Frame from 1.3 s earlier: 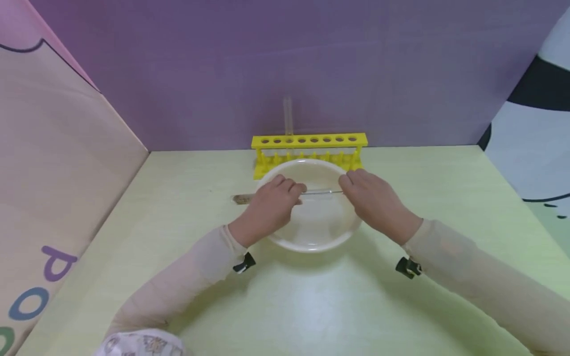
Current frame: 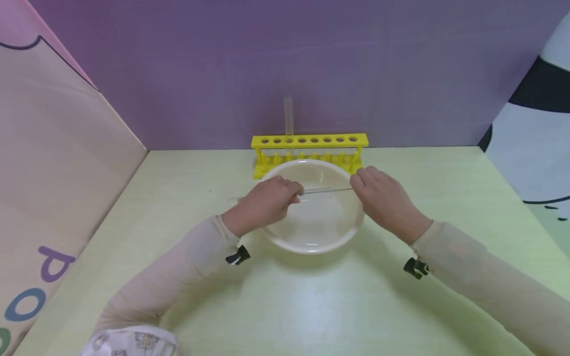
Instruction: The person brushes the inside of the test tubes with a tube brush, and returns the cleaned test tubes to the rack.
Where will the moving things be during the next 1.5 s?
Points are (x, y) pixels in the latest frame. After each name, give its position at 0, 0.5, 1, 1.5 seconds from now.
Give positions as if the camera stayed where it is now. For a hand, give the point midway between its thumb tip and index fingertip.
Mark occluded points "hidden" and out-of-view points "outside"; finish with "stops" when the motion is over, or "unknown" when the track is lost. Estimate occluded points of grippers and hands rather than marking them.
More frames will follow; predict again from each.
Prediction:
wire-handled tube brush: (312, 193) (316, 191) (320, 193) (323, 192)
right hand: (364, 187) (370, 186) (374, 188) (378, 187)

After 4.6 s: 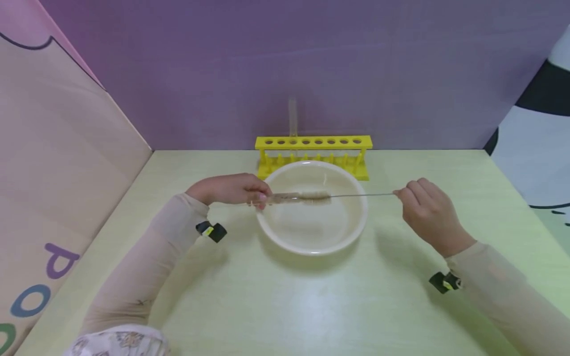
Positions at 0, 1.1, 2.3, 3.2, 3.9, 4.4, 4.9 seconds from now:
clear glass test tube: (249, 199) (241, 199) (237, 195) (238, 196) (240, 198) stops
wire-handled tube brush: (344, 196) (348, 198) (359, 192) (357, 193) stops
left hand: (268, 203) (261, 204) (253, 200) (257, 200) (260, 203) stops
right hand: (402, 195) (411, 199) (430, 190) (425, 189) (420, 192) stops

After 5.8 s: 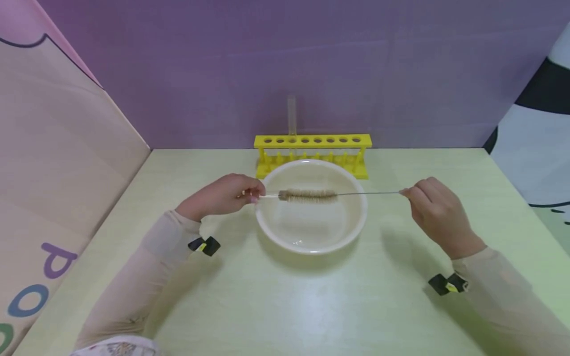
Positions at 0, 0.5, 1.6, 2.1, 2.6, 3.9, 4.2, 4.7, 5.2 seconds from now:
clear glass test tube: (243, 195) (245, 195) (253, 196) (256, 197) (258, 198) (264, 201) (265, 201) stops
wire-handled tube brush: (348, 194) (347, 192) (346, 192) (342, 194) (340, 193) (335, 188) (332, 188) (325, 188) (320, 189)
left hand: (262, 199) (263, 199) (271, 198) (275, 198) (277, 199) (280, 200) (282, 200) stops
right hand: (409, 192) (407, 190) (406, 196) (404, 199) (404, 200) (400, 188) (396, 184) (386, 182) (382, 183)

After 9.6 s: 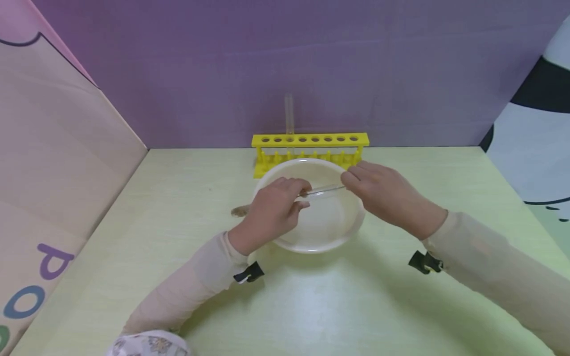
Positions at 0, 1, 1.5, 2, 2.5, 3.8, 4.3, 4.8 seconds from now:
clear glass test tube: (284, 200) (283, 202) (283, 205) (282, 207) (281, 208) (275, 212) (268, 214) (265, 215)
wire-handled tube brush: (301, 196) (305, 195) (309, 197) (314, 198) (317, 198) (329, 197) (334, 197) (337, 198)
left hand: (310, 197) (308, 200) (309, 202) (308, 205) (306, 206) (300, 210) (292, 213) (289, 215)
right hand: (354, 186) (357, 181) (362, 179) (368, 182) (372, 183) (389, 183) (396, 183) (402, 183)

